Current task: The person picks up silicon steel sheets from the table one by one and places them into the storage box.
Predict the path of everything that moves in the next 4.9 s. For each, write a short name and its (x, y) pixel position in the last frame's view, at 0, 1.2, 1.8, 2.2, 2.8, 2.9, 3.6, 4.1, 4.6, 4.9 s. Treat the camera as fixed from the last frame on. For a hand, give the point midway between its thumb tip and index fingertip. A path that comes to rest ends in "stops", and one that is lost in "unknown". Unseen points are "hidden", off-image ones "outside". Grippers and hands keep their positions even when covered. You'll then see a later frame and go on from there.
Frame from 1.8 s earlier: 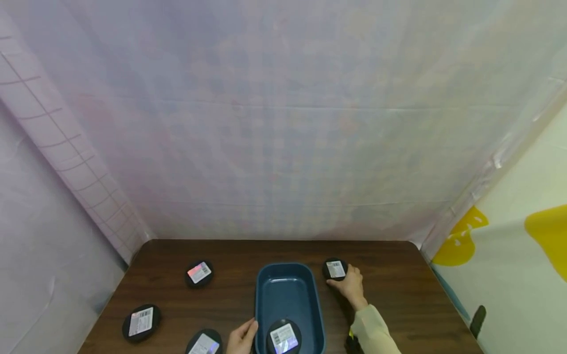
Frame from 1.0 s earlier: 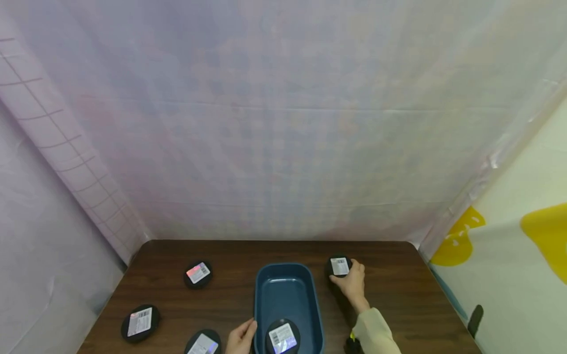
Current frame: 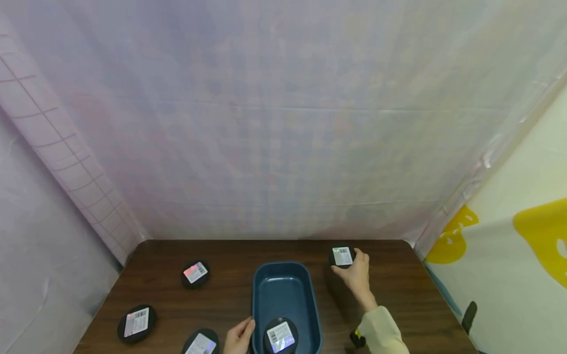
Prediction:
black round steel sheet with barcode label: (342, 257) (334, 248) (330, 252) (323, 257) (314, 266) (312, 267) (294, 284) (285, 294) (280, 300) (280, 302)
right hand: (342, 257) (333, 249) (328, 254) (322, 258) (312, 266) (311, 268) (293, 285) (284, 293) (280, 299) (279, 301)

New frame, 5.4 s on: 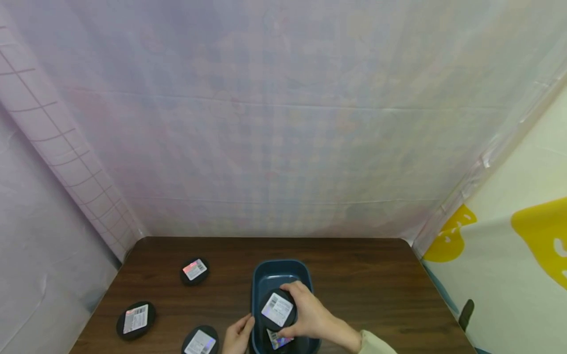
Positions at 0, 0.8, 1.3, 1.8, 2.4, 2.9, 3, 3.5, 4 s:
black round steel sheet with barcode label: (277, 310) (277, 317) (277, 322) (277, 325) (279, 328) stops
right hand: (278, 308) (277, 315) (277, 321) (277, 325) (279, 328) stops

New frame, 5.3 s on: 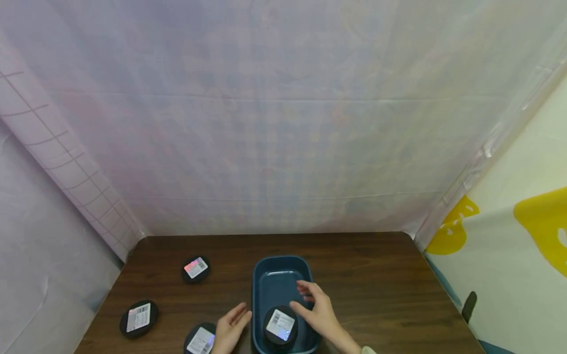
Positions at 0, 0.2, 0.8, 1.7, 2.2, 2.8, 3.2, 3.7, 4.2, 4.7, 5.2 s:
black round steel sheet with barcode label: (202, 342) (202, 342) (202, 342) (202, 342) (202, 342) (203, 341) (203, 340) (203, 322) (204, 308) (209, 293) (224, 284)
left hand: (245, 307) (244, 305) (228, 306) (202, 319) (200, 335) (201, 341) (202, 339) (202, 321) (203, 305) (206, 289) (221, 279)
right hand: (292, 291) (298, 285) (313, 275) (315, 277) (311, 280) stops

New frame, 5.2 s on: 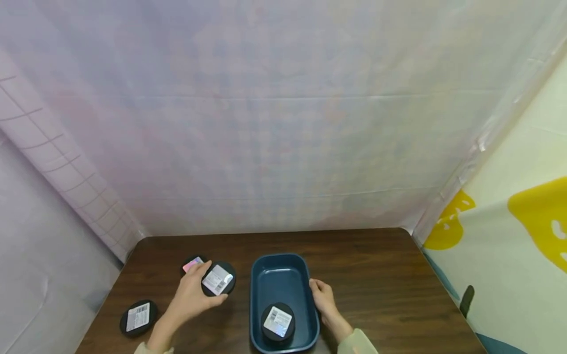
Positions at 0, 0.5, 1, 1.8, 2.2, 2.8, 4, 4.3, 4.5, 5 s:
black round steel sheet with barcode label: (218, 279) (233, 273) (251, 265) (269, 263) (275, 266) (278, 270) (278, 282) (277, 284) stops
left hand: (218, 277) (232, 271) (250, 263) (267, 260) (273, 263) (277, 267) (276, 281) (276, 283) (277, 285) (274, 289)

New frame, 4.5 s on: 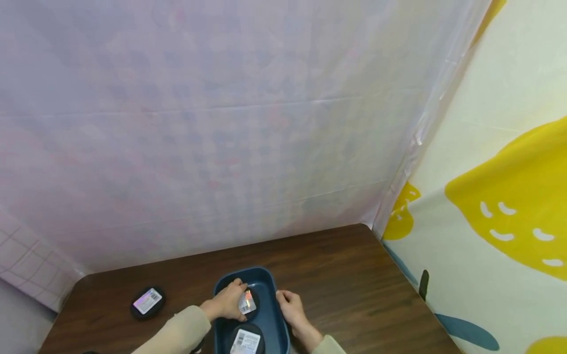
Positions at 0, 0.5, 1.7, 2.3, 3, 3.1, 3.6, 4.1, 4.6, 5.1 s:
left hand: (245, 302) (243, 307) (238, 297) (230, 292) (220, 296) (218, 298) (207, 304) (194, 310) (172, 315) (158, 320)

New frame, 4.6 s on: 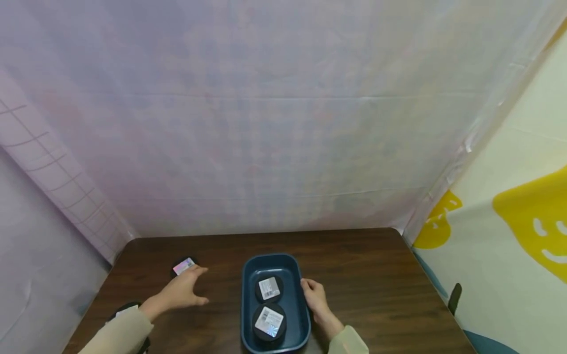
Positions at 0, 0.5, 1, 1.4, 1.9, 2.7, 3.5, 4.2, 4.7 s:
left hand: (206, 284) (194, 287) (183, 289) (170, 291) (150, 293) (133, 305) (130, 313) stops

